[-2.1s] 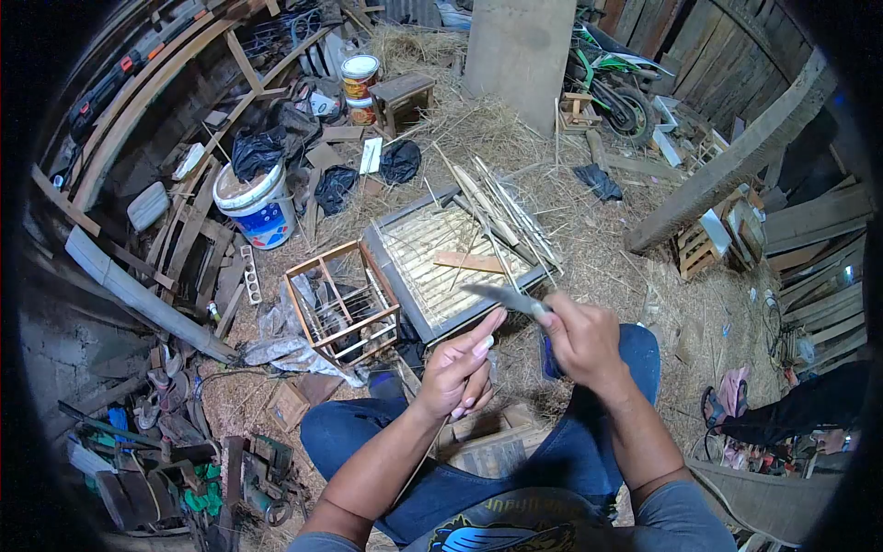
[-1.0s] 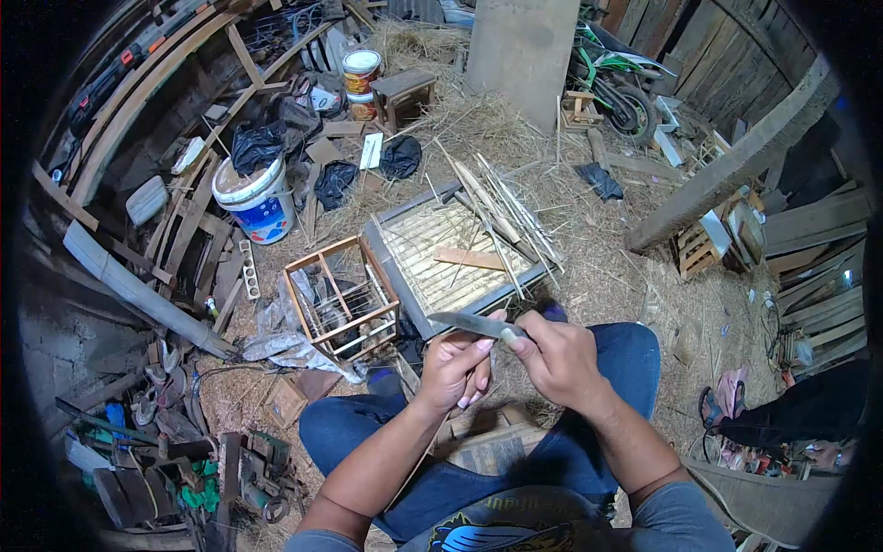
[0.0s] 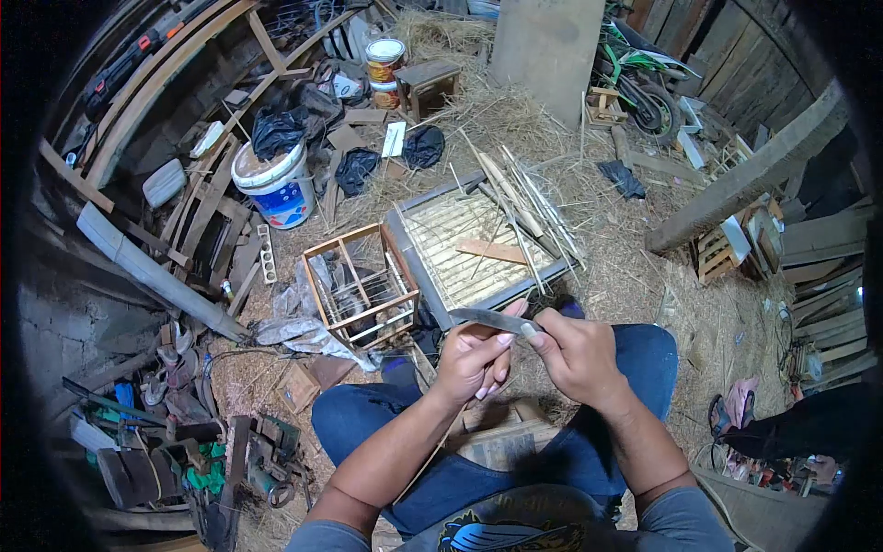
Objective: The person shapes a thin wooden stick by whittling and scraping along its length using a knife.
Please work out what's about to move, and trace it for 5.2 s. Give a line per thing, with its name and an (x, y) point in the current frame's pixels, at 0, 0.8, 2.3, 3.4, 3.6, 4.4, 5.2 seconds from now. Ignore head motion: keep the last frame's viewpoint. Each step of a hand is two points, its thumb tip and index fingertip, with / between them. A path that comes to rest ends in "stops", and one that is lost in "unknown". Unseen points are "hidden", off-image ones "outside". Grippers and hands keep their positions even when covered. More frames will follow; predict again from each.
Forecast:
knife with dark handle: (512, 324) (568, 262) (518, 332) (529, 327) (527, 327) (587, 236) (526, 326)
thin wooden stick: (461, 411) (474, 406) (472, 407) (474, 407) (469, 407) (484, 402) (474, 404)
left hand: (506, 332)/(522, 312) (517, 338)/(532, 315) (513, 339)/(525, 313) (514, 337)/(529, 315) (511, 340)/(526, 320) (524, 342)/(538, 321) (515, 335)/(536, 320)
right hand: (533, 332)/(547, 336) (548, 290)/(545, 292) (543, 338)/(556, 339) (553, 335)/(561, 335) (549, 336)/(559, 335) (566, 270)/(564, 279) (550, 335)/(562, 334)

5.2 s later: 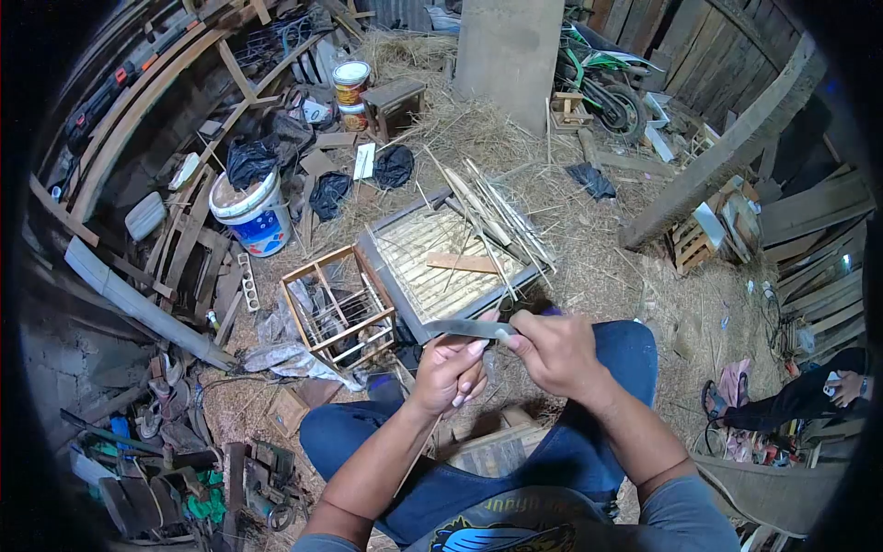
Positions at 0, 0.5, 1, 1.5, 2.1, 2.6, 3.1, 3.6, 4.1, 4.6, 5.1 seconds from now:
knife with dark handle: (487, 330) (526, 270) (483, 261) (412, 305) (444, 276) (455, 302) (458, 304) (472, 293) (498, 261) (468, 353) (477, 326)
thin wooden stick: (444, 408) (448, 408) (442, 398) (390, 373) (418, 373) (448, 382) (448, 386) (446, 390) (449, 391) (426, 348) (431, 326)
left hand: (477, 340)/(498, 323) (485, 343)/(501, 320) (441, 317)/(448, 296) (356, 302)/(357, 286) (407, 301)/(413, 279) (451, 313)/(461, 295) (455, 316)/(470, 327) (460, 320)/(473, 305) (469, 324)/(475, 302) (395, 280)/(398, 262) (410, 296)/(424, 290)
right hand: (510, 336)/(524, 335) (521, 286)/(518, 279) (479, 283)/(486, 277) (420, 320)/(419, 307) (463, 282)/(462, 274) (477, 314)/(484, 307) (482, 314)/(495, 309) (497, 305)/(506, 302) (510, 285)/(516, 280) (442, 387)/(440, 386) (448, 364)/(451, 363)

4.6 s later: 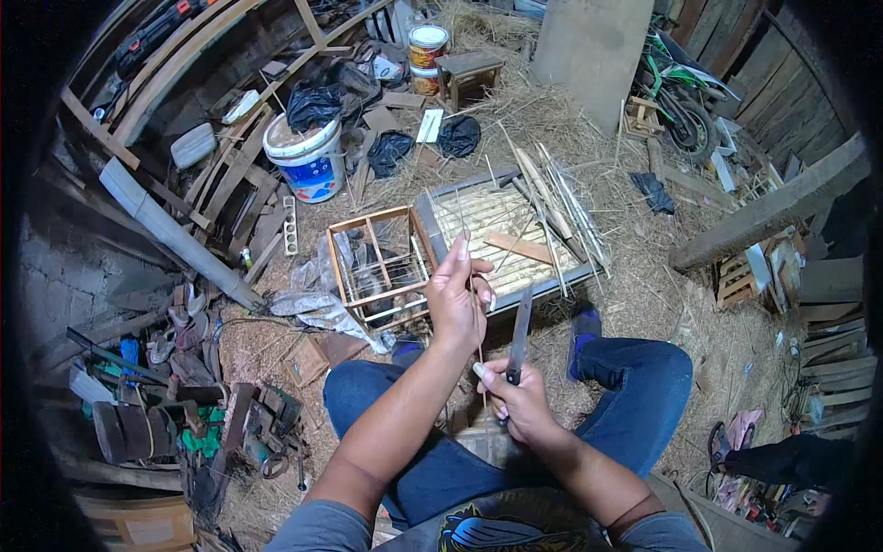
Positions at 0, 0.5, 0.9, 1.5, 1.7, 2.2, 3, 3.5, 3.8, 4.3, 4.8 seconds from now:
knife with dark handle: (519, 342) (534, 317) (522, 308) (495, 333) (515, 340) (587, 265) (606, 202) (619, 249) (602, 251) (578, 197) (611, 162)
thin wooden stick: (477, 328) (488, 307) (485, 304) (456, 314) (485, 294) (509, 363) (548, 324) (547, 342) (540, 339) (524, 299) (550, 284)
left hand: (460, 251)/(466, 233) (474, 271)/(488, 268) (476, 275)/(485, 274) (436, 259)/(443, 256) (480, 266)/(485, 256) (522, 286)/(535, 292) (572, 254)/(574, 224) (586, 280)/(587, 244) (586, 277)/(595, 253) (565, 239)/(568, 217) (582, 231)/(581, 210)
right hand: (485, 372)/(482, 371) (497, 350)/(499, 349) (492, 344)/(495, 344) (476, 368)/(475, 369) (494, 377)/(493, 378) (560, 287)/(555, 295) (632, 220)/(621, 219) (636, 271)/(641, 251) (629, 268)/(630, 248) (608, 208)/(607, 197) (600, 183)/(599, 198)

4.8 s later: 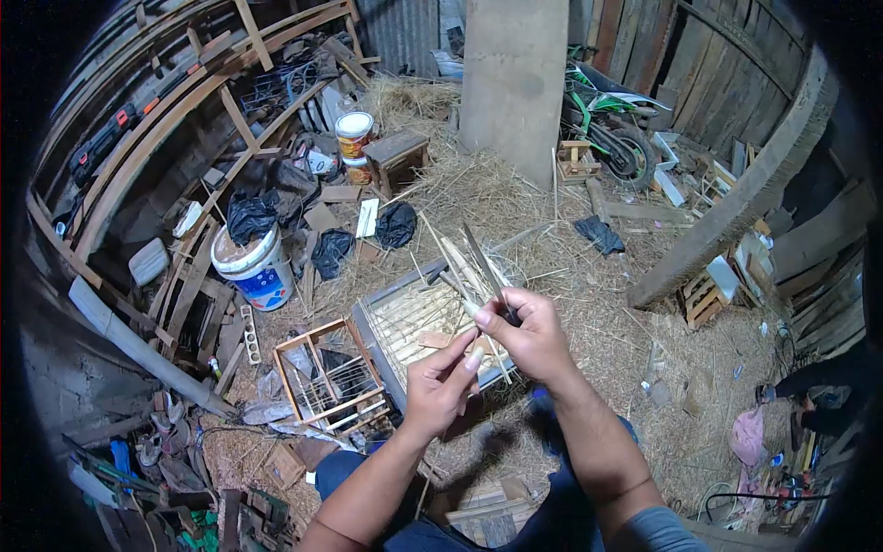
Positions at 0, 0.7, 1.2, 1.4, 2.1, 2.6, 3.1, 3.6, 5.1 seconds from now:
knife with dark handle: (491, 279) (479, 359) (454, 370) (464, 344) (468, 327) (451, 354) (465, 330) (441, 364) (442, 366)
thin wooden stick: (448, 414) (447, 439) (425, 455) (423, 455) (419, 447) (417, 446) (414, 450) stops
left hand: (474, 356)/(475, 329) (466, 368)/(468, 339) (449, 378)/(462, 376) (446, 380)/(453, 355) (441, 373)/(455, 341) (442, 373)/(453, 346) (436, 373)/(451, 347) (446, 376)/(452, 349) (439, 383)/(451, 357)
right hand: (478, 309)/(484, 320) (502, 371)/(499, 336) (482, 368)/(487, 358) (486, 356)/(492, 350) (487, 341)/(495, 335) (476, 358)/(485, 351) (483, 347)/(489, 339) (468, 369)/(467, 354) (469, 369)/(474, 358)

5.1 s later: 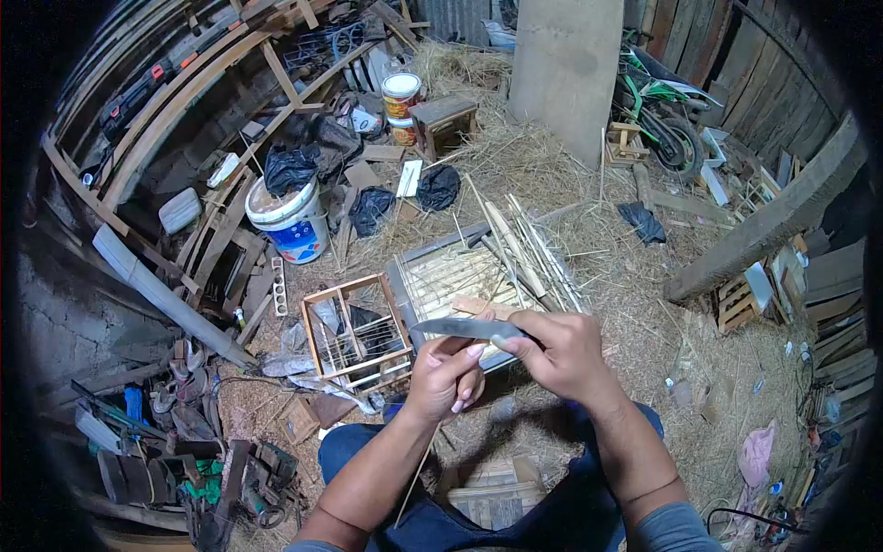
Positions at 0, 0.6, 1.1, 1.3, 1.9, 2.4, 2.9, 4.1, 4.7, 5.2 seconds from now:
knife with dark handle: (483, 328) (479, 332) (479, 331) (502, 304) (504, 300) (496, 308) (479, 330) (495, 309) (512, 296) (485, 316)
right hand: (512, 334)/(518, 324) (505, 342)/(514, 332) (503, 344)/(510, 332) (520, 316)/(526, 311) (525, 313)/(530, 309) (512, 327)/(519, 316) (502, 340)/(514, 332) (515, 320)/(524, 315) (507, 326)/(515, 323) (504, 327)/(509, 328)

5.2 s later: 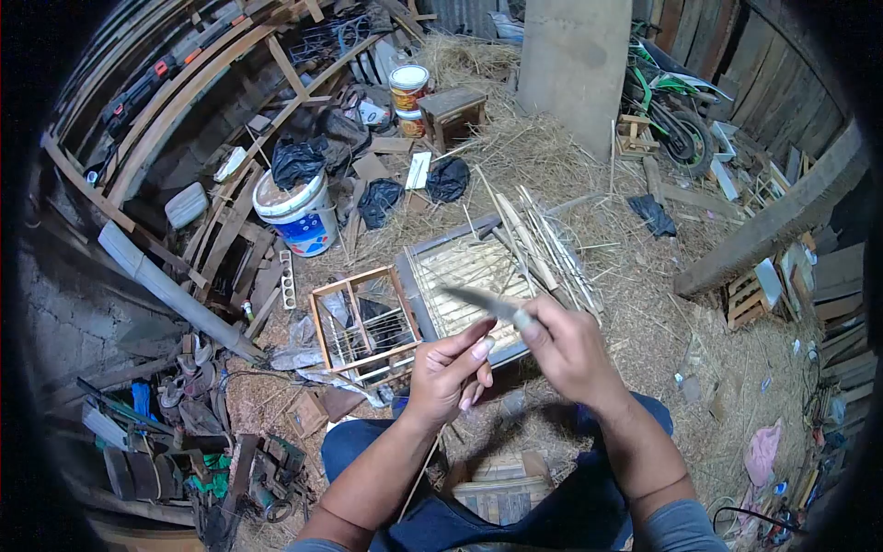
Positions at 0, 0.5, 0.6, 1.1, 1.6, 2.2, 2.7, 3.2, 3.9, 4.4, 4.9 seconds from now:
knife with dark handle: (499, 309) (478, 331) (481, 326) (485, 321) (498, 302) (516, 283) (537, 285) (507, 294) (504, 304) (477, 341) (510, 299)
right hand: (520, 321)/(525, 322) (507, 340)/(521, 336) (507, 336)/(518, 328) (512, 326)/(522, 323) (522, 318)/(532, 316) (532, 300)/(545, 306) (516, 309)/(520, 312) (524, 308)/(532, 309) (522, 319)/(538, 319) (503, 349)/(520, 344) (528, 309)/(543, 314)

